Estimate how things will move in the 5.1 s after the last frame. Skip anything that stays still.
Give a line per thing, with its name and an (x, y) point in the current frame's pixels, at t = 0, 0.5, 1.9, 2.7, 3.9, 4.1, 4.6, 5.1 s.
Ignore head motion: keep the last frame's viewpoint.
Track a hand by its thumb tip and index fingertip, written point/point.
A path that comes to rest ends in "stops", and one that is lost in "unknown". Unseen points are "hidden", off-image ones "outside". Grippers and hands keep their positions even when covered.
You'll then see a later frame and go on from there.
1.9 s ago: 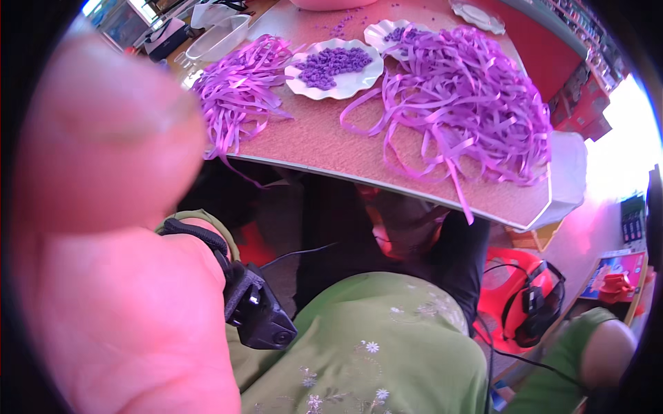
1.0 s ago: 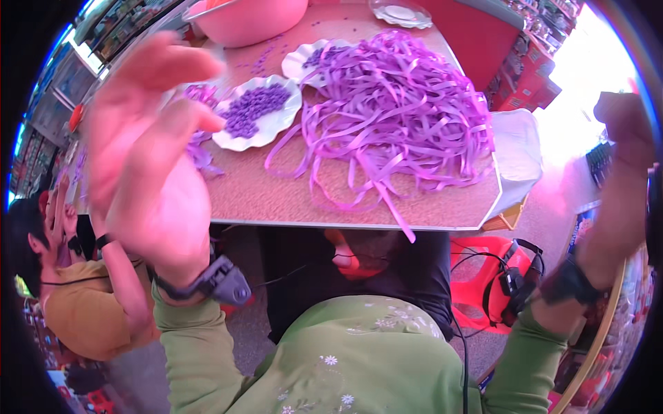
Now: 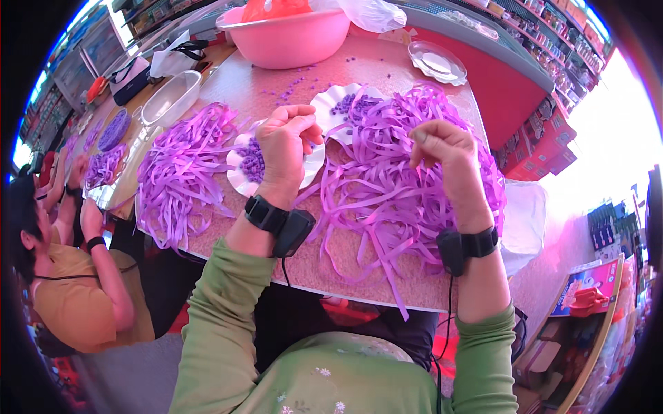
left hand: (307, 115)/(312, 110) (298, 112)/(304, 110) (365, 175)/(368, 171) (355, 198)/(349, 191) (366, 205)/(366, 196) (364, 208)/(361, 195) (365, 201)/(364, 194) (362, 203)/(361, 194)
right hand: (421, 133)/(413, 137) (396, 176)/(390, 164) (388, 207)/(382, 197) (398, 170)/(396, 161) (401, 193)/(397, 188) (402, 186)/(397, 184) (399, 197)/(391, 190) (408, 189)/(403, 183)

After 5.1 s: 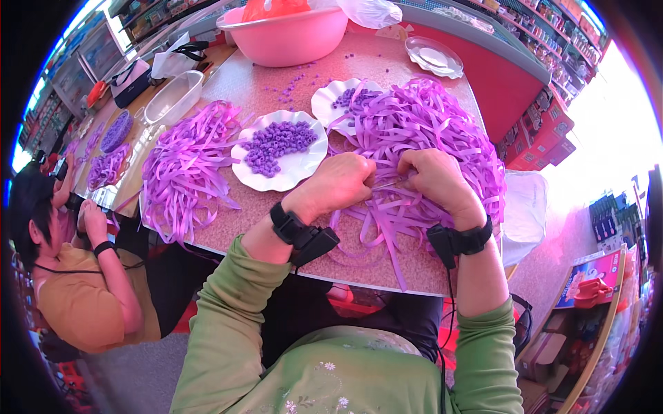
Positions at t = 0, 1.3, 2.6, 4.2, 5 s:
thin metal needle: (382, 186) (381, 166) hidden hidden hidden
left hand: (366, 192)/(365, 184) (365, 178)/(358, 175) (351, 99)/(347, 96) (359, 114)/(374, 108) (389, 174)/(392, 168)
right hand: (411, 178)/(406, 173) (412, 166)/(405, 154) (429, 124)/(420, 124) (421, 134)/(412, 136) (406, 138)/(397, 142)

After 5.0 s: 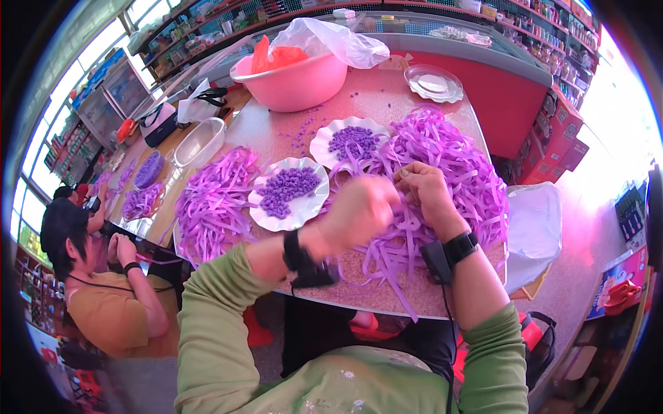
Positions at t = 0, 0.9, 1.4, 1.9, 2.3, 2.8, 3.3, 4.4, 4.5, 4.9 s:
thin metal needle: hidden hidden hidden hidden (387, 161) (372, 170) (370, 167) (381, 174) (386, 174) (370, 175)
left hand: (385, 209)/(389, 202) (362, 161)/(357, 160) (353, 152)/(355, 152) (352, 152)/(350, 150) (348, 146)/(350, 145) (344, 155)/(352, 144) (349, 157)/(355, 147) (365, 168)/(369, 164) (371, 167)/(373, 162) (358, 169)/(360, 168)
right hand: (403, 172)/(396, 177) (384, 201)/(381, 207) (382, 202)/(381, 209) (381, 202)/(380, 209) (398, 166)/(389, 172) (386, 180)/(379, 182) (387, 179)/(380, 182) (392, 179)/(383, 172) (395, 178)/(385, 170) (380, 177)/(369, 172)

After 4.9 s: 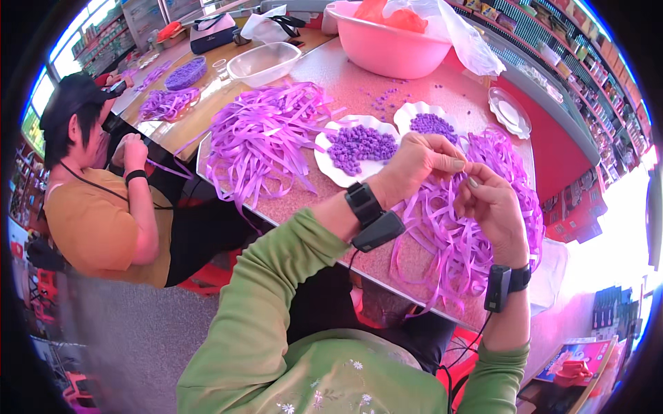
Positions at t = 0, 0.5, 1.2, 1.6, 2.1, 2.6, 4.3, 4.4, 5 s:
thin metal needle: (466, 174) (437, 188) (437, 182) (433, 186) (438, 170) (434, 179) (432, 166) (429, 169) (425, 173)
left hand: (460, 163)/(461, 162) (431, 180)/(433, 178) (427, 172)/(427, 172) (426, 177)/(423, 177) (346, 162)/(347, 160) (350, 167)/(347, 166) (358, 172)/(361, 166) stops
right hand: (473, 179)/(463, 169) (442, 204)/(432, 185) (455, 193)/(439, 178) (447, 193)/(433, 185) (449, 187)/(446, 181) (446, 192)/(442, 187) (440, 177)/(436, 172) (438, 180)/(434, 177) (433, 182)/(430, 179)

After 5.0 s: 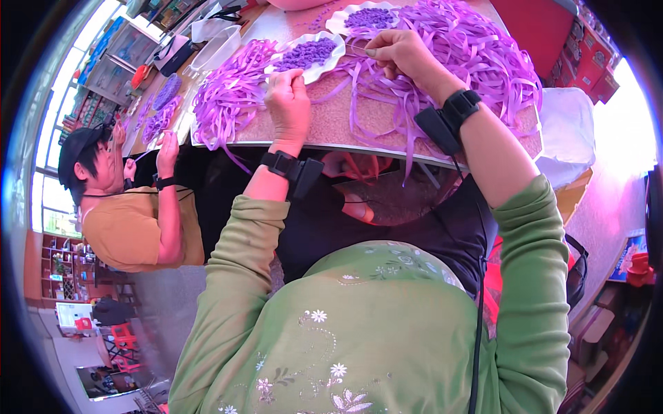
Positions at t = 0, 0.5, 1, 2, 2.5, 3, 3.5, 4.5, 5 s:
thin metal needle: (357, 48) (349, 47) (350, 47) (354, 52) (357, 61) (380, 32) (379, 37) (386, 41) (376, 28)
left hand: (300, 74)/(299, 72) (297, 77)/(296, 73) (298, 77)/(298, 74) (300, 75)/(299, 71) (315, 63)/(319, 58) (351, 25)/(360, 19) (349, 26)/(360, 20) (370, 35)/(378, 32) (360, 32)/(366, 34)
right hand: (368, 51)/(366, 51) (361, 49)/(357, 50) (360, 49)/(358, 50) (371, 54)/(367, 55) (373, 63)/(368, 65) (396, 36)/(390, 39) (393, 41)/(389, 45) (395, 42)/(391, 41) (394, 32)/(383, 28)

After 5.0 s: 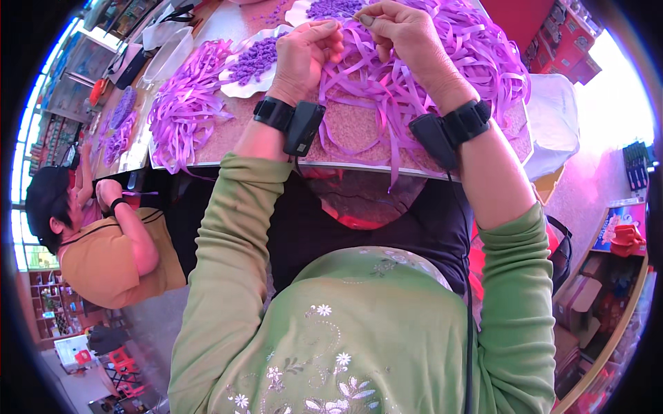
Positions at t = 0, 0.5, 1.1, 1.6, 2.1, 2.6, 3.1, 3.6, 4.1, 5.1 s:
thin metal needle: (349, 19) (356, 17) (367, 28) (355, 26) (342, 24) (353, 17) (357, 26) (359, 24) (362, 27) (368, 31)
left hand: (330, 24)/(336, 25) (343, 29)/(350, 30) (363, 29)/(364, 28) (346, 19)/(349, 26) (312, 20)/(323, 27) (312, 20)/(320, 27) (314, 19)/(324, 27) (267, 15)/(276, 25) (287, 33)/(286, 35) (298, 207)/(300, 206)
right hand: (370, 23)/(357, 19) (379, 17)/(369, 16) (382, 29)/(373, 27) (392, 24)/(381, 22) (364, 25)/(354, 27) (368, 20)/(360, 21) (372, 28)/(364, 30) (375, 28)/(367, 33) (375, 32)/(369, 35) (379, 33)/(369, 34)

